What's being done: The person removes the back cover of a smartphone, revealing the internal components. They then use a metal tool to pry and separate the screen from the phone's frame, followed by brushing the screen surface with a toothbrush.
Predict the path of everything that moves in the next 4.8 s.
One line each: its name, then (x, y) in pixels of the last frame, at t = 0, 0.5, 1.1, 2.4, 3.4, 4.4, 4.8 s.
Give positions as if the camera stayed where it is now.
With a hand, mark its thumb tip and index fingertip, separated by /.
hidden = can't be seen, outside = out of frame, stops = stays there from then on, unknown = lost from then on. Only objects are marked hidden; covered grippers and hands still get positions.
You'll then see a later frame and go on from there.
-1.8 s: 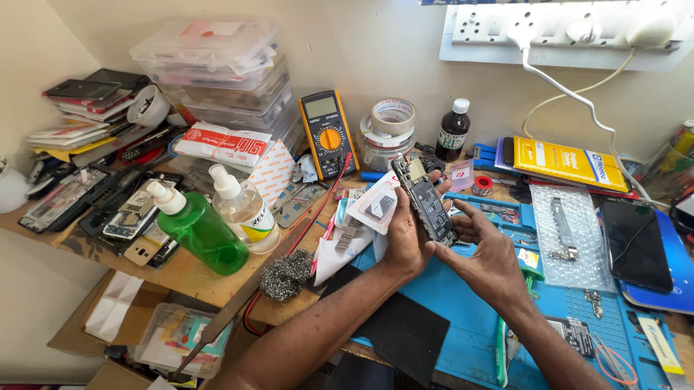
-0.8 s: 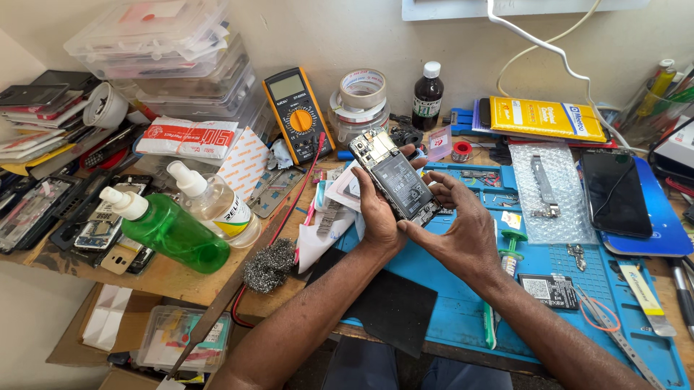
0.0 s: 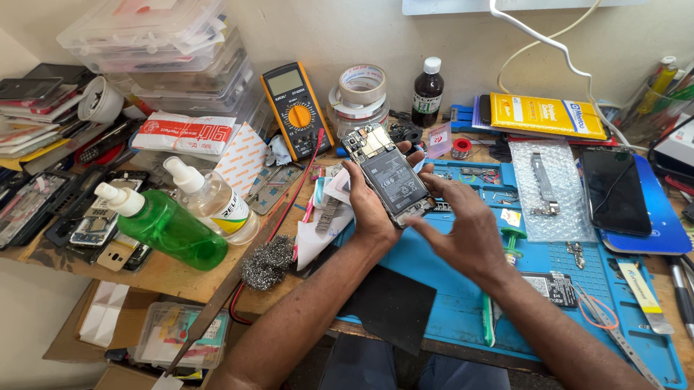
opened smartphone frame with battery: (388, 174) (391, 174) (394, 176) (397, 179) (410, 181) stops
perforated metal tweezers: (625, 344) hidden hidden (613, 297) (473, 254) (480, 230) (481, 218)
left hand: (340, 160)/(399, 139) (345, 154)/(407, 144) (350, 154)/(406, 146) (359, 157)/(412, 148) (373, 157)/(427, 152) (377, 154)/(436, 156) (370, 155)/(421, 149)
right hand: (410, 221)/(426, 173) (433, 216)/(431, 201) (439, 213)/(435, 197) (655, 306)/(668, 294) (462, 247)/(467, 229) (472, 227)/(477, 213) (471, 218)/(471, 208)

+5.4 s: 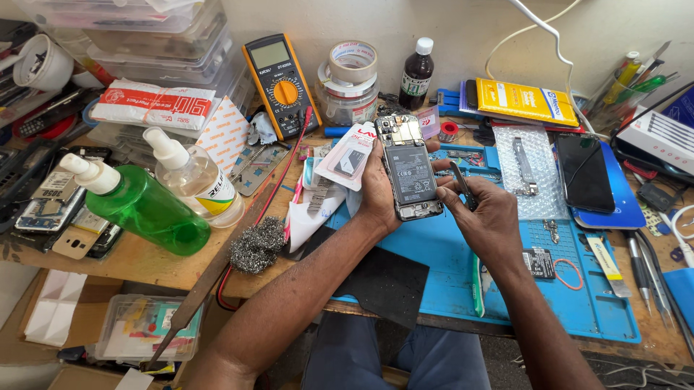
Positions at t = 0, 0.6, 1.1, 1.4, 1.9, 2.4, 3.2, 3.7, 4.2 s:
opened smartphone frame with battery: (410, 167) (406, 158) (412, 158) (420, 151) (540, 163) (569, 187) (411, 179) (419, 205) (384, 265)
copper-backed phone screen panel: hidden hidden (399, 183) (397, 172) (394, 153) (383, 157) (297, 276) (300, 282) (328, 272)
perforated metal tweezers: (463, 186) (449, 196) (460, 185) (471, 183) (610, 212) (546, 198) (452, 177) hidden hidden
left hand: (374, 139)/(427, 135) (369, 142)/(419, 131) (368, 141)/(423, 133) (370, 144)/(422, 138) (365, 129)/(408, 116) (350, 124)/(400, 117) (251, 264)/(279, 227) (269, 267)/(304, 224) (296, 264)/(322, 230)
right hand: (441, 191)/(445, 191) (405, 218)/(451, 162) (415, 204)/(467, 151) (427, 199)/(477, 150) (560, 224)/(598, 186) (561, 221)/(644, 192) (426, 219)/(464, 162) (429, 245)/(460, 204) (413, 318)/(424, 245)

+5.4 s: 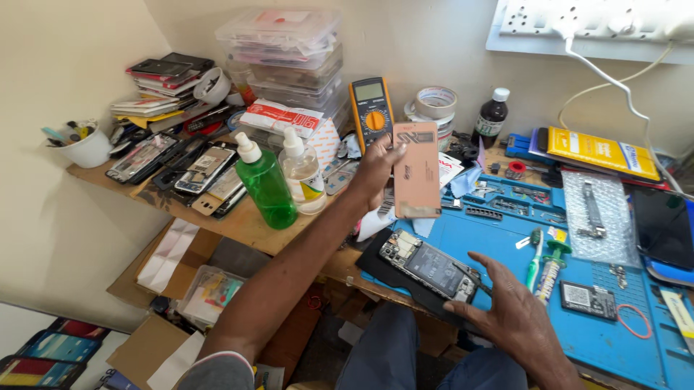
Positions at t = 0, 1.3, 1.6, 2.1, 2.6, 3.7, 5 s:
copper-backed phone screen panel: (416, 170) (504, 291) (505, 281) (517, 284) (518, 288) (522, 293) (518, 283)
perforated metal tweezers: (483, 287) (622, 275) (658, 298) stops
left hand: (405, 146)/(412, 140) (476, 251)/(523, 249) (477, 249)/(519, 244) (480, 249)/(532, 248) (493, 257)/(532, 253) (492, 254)/(543, 255) (466, 248)/(528, 245)
right hand: (452, 298)/(475, 250) (628, 282)/(637, 268) (564, 299)/(564, 288) (546, 317)/(545, 293) (527, 252)/(527, 219) (558, 258)/(567, 223) (535, 334)/(528, 312)

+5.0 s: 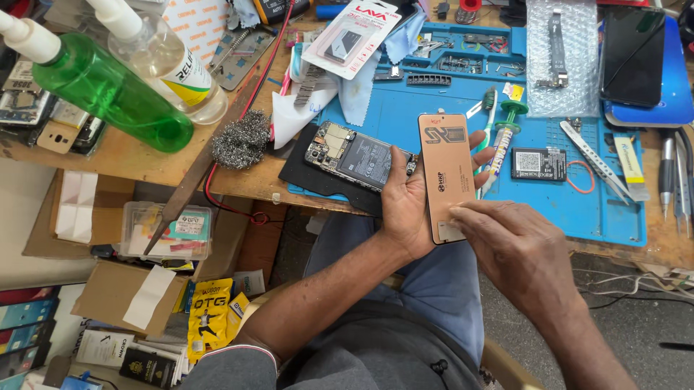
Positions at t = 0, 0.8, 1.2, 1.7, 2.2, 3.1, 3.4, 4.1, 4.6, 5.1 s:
copper-backed phone screen panel: (448, 177) (443, 178) (443, 179) (443, 182) (444, 178) (450, 185) (457, 186) (504, 149) outside outside
left hand: (388, 145)/(461, 126) (380, 144)/(460, 124) (380, 145)/(457, 124) (381, 146)/(458, 128) (390, 147)/(459, 130) (403, 142)/(467, 127) (440, 152)/(480, 127) (463, 101)/(501, 95) (357, 130)/(337, 73) (349, 192)/(370, 120)
right hand: (464, 230)/(456, 209) (456, 225)/(436, 207) (459, 231)/(435, 206) (453, 234)/(436, 212) (440, 223)/(447, 214) (685, 137)/(671, 142) (634, 184)/(633, 183) (513, 167)/(511, 143) outside outside

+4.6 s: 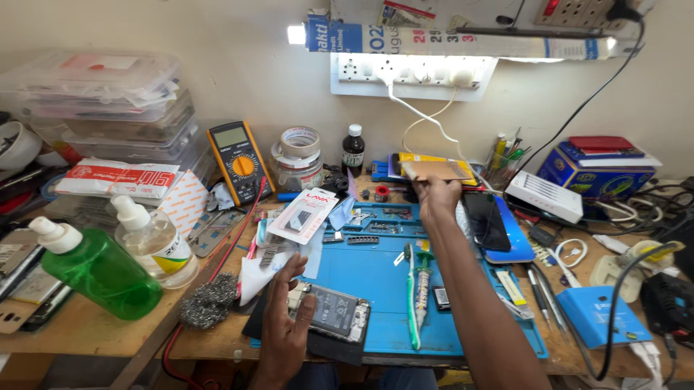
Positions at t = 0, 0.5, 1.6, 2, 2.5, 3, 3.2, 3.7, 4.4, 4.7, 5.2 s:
opened smartphone frame with battery: (329, 312) (318, 310) (279, 254) (332, 289) (348, 298) (342, 298) (346, 297) (341, 288) (327, 291) (338, 294) (336, 297)
black rectangular pad: (323, 340) (323, 340) (345, 302) (351, 316) stops
left hand: (312, 291)/(297, 253) (308, 342)/(321, 281) (245, 247)/(279, 247) (333, 264)/(334, 272) (334, 307)/(341, 272) (308, 316)/(316, 267) (318, 332)/(331, 282) (295, 331)/(303, 296) (299, 317)/(297, 254) (300, 318)/(293, 254) (298, 321)/(301, 264)
right hand: (429, 172)/(436, 161) (428, 178)/(433, 175) (383, 285)/(384, 273) (404, 318)/(405, 295) (420, 317)/(418, 296) (381, 328)/(382, 272) (382, 330)/(383, 274) (371, 352)/(363, 310) (315, 327)/(304, 282) (376, 304)/(376, 266) (424, 312)/(429, 285)

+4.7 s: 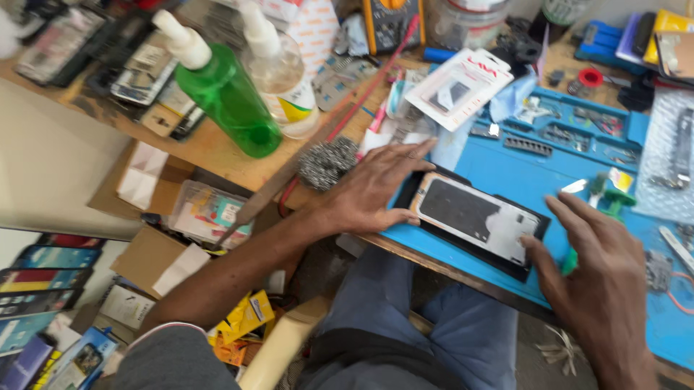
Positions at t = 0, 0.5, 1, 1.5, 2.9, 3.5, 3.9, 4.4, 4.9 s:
opened smartphone frame with battery: (475, 218) (467, 218) (504, 235) (507, 237) (521, 239) (546, 242) stops
long curved-tip metal tweezers: outside outside outside outside outside (631, 324) (609, 316) (601, 301) (606, 293)
left hand: (416, 224)/(432, 148) (413, 228)/(437, 163) (441, 255)/(462, 177) (443, 256)/(462, 170) (482, 277)/(530, 224) (506, 262)/(532, 240) (507, 255)/(515, 236) stops
right hand: (523, 247)/(548, 202) (594, 286)/(624, 257) outside outside (678, 320)/(664, 280) (587, 272)/(602, 253) (577, 270)/(590, 249) (572, 260)/(582, 242) (575, 253)/(585, 235)

